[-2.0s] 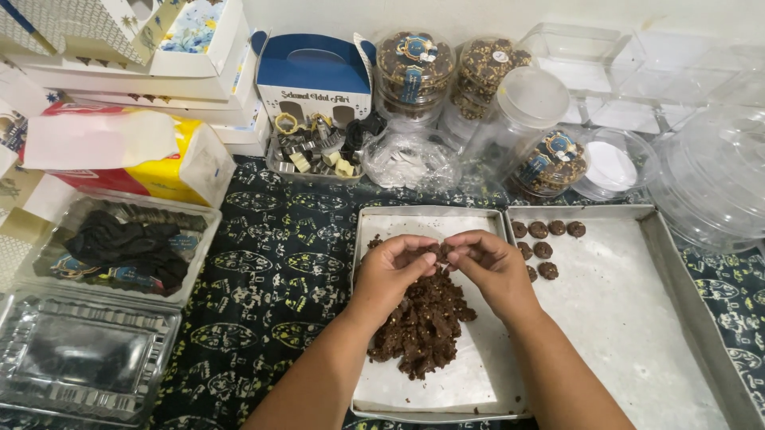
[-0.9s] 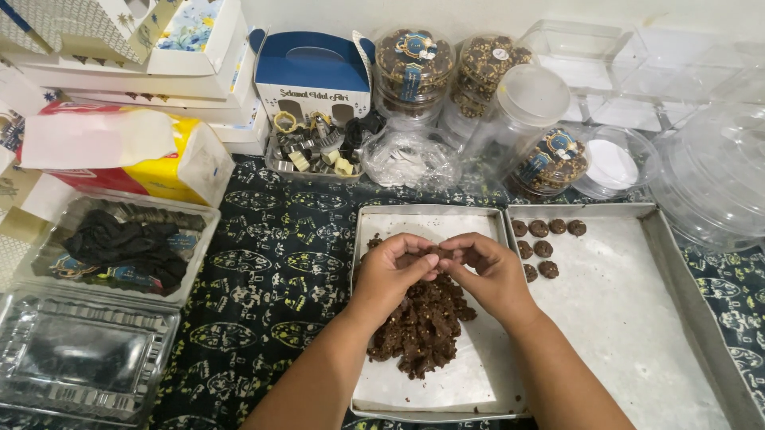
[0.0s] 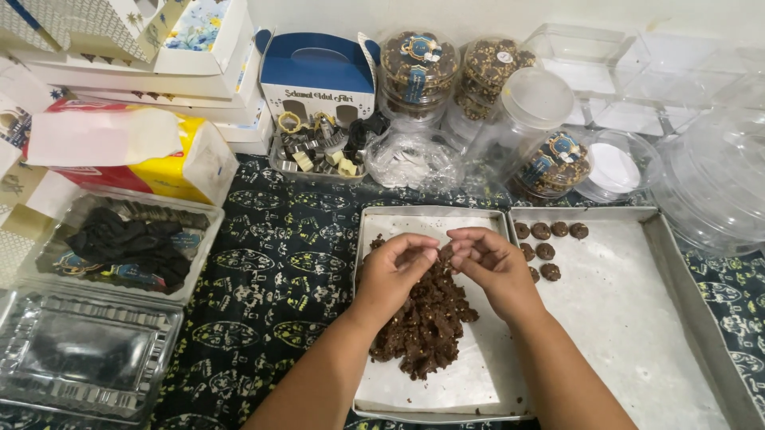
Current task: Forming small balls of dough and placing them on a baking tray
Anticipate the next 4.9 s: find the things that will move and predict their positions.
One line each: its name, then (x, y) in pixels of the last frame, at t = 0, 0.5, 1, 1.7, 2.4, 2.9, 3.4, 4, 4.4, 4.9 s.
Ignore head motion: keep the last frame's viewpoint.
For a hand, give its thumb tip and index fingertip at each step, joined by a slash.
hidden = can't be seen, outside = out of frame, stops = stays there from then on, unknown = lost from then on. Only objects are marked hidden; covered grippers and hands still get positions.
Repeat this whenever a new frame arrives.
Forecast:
small chocolate dough ball: (446, 252) (440, 257) (439, 253) (425, 242) (426, 243) (434, 251) (432, 250) (429, 247) (439, 255) (433, 251)
left hand: (434, 253)/(438, 242) (432, 253)/(434, 245) (438, 257)/(435, 244) (423, 248)/(417, 234) (424, 248)/(419, 234) (426, 251)/(425, 241) (439, 262)/(434, 243) (429, 253)/(429, 239) (438, 263)/(437, 244) (440, 263)/(435, 245)
right hand: (453, 262)/(452, 232) (442, 265)/(439, 245) (440, 264)/(446, 246) (444, 284)/(443, 274) (441, 271)/(435, 271) (449, 260)/(447, 245) (443, 264)/(444, 254) (442, 267)/(449, 258) (440, 265)/(447, 237) (441, 263)/(449, 253)

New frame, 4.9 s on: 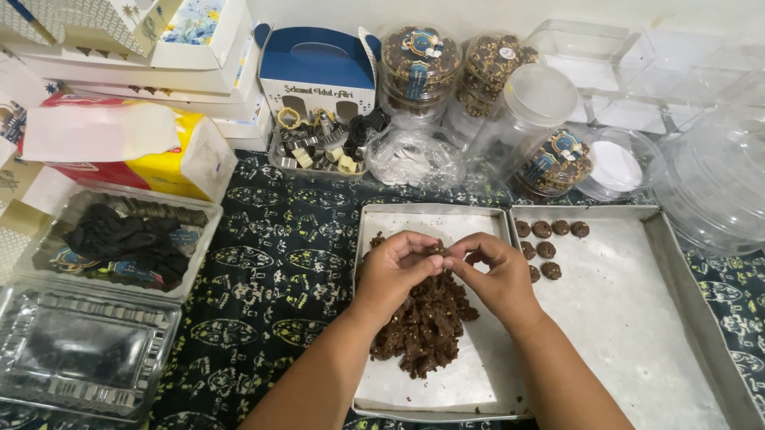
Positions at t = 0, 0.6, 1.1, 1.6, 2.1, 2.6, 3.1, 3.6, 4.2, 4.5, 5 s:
right hand: (443, 262)/(451, 252) (455, 252)/(456, 246) (444, 256)/(447, 250) (447, 255)/(448, 243) (449, 258)/(453, 252) (450, 253)/(452, 247) (453, 251)/(452, 245) (448, 256)/(450, 249) (451, 254)/(446, 242) (444, 263)/(447, 237) (448, 255)/(446, 244)

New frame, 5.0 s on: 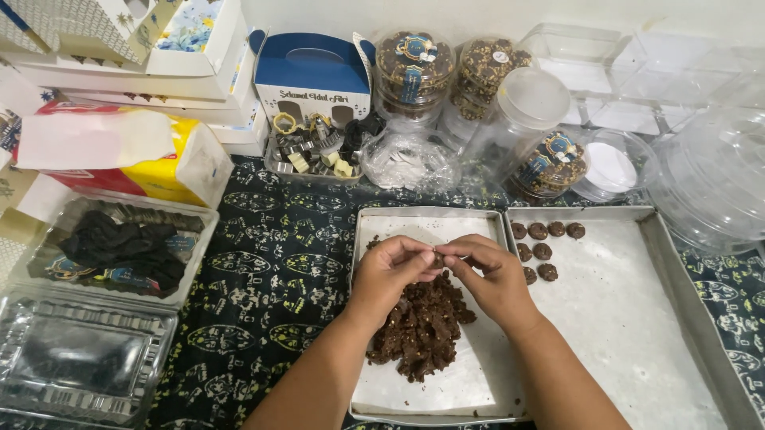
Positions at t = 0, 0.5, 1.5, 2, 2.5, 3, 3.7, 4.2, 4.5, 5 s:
small chocolate dough ball: (439, 259) (438, 257) (422, 246) (431, 254) (440, 258) stops
left hand: (431, 257)/(434, 250) (426, 250)/(435, 246) (417, 248)/(421, 230) (423, 250)/(430, 238) (437, 264)/(437, 247) (436, 259)/(437, 243) (437, 266)/(433, 246) (437, 260)/(432, 247) stops
right hand: (444, 258)/(441, 247) (444, 262)/(445, 244) (449, 272)/(438, 268) (450, 254)/(454, 239) (436, 265)/(443, 243) stops

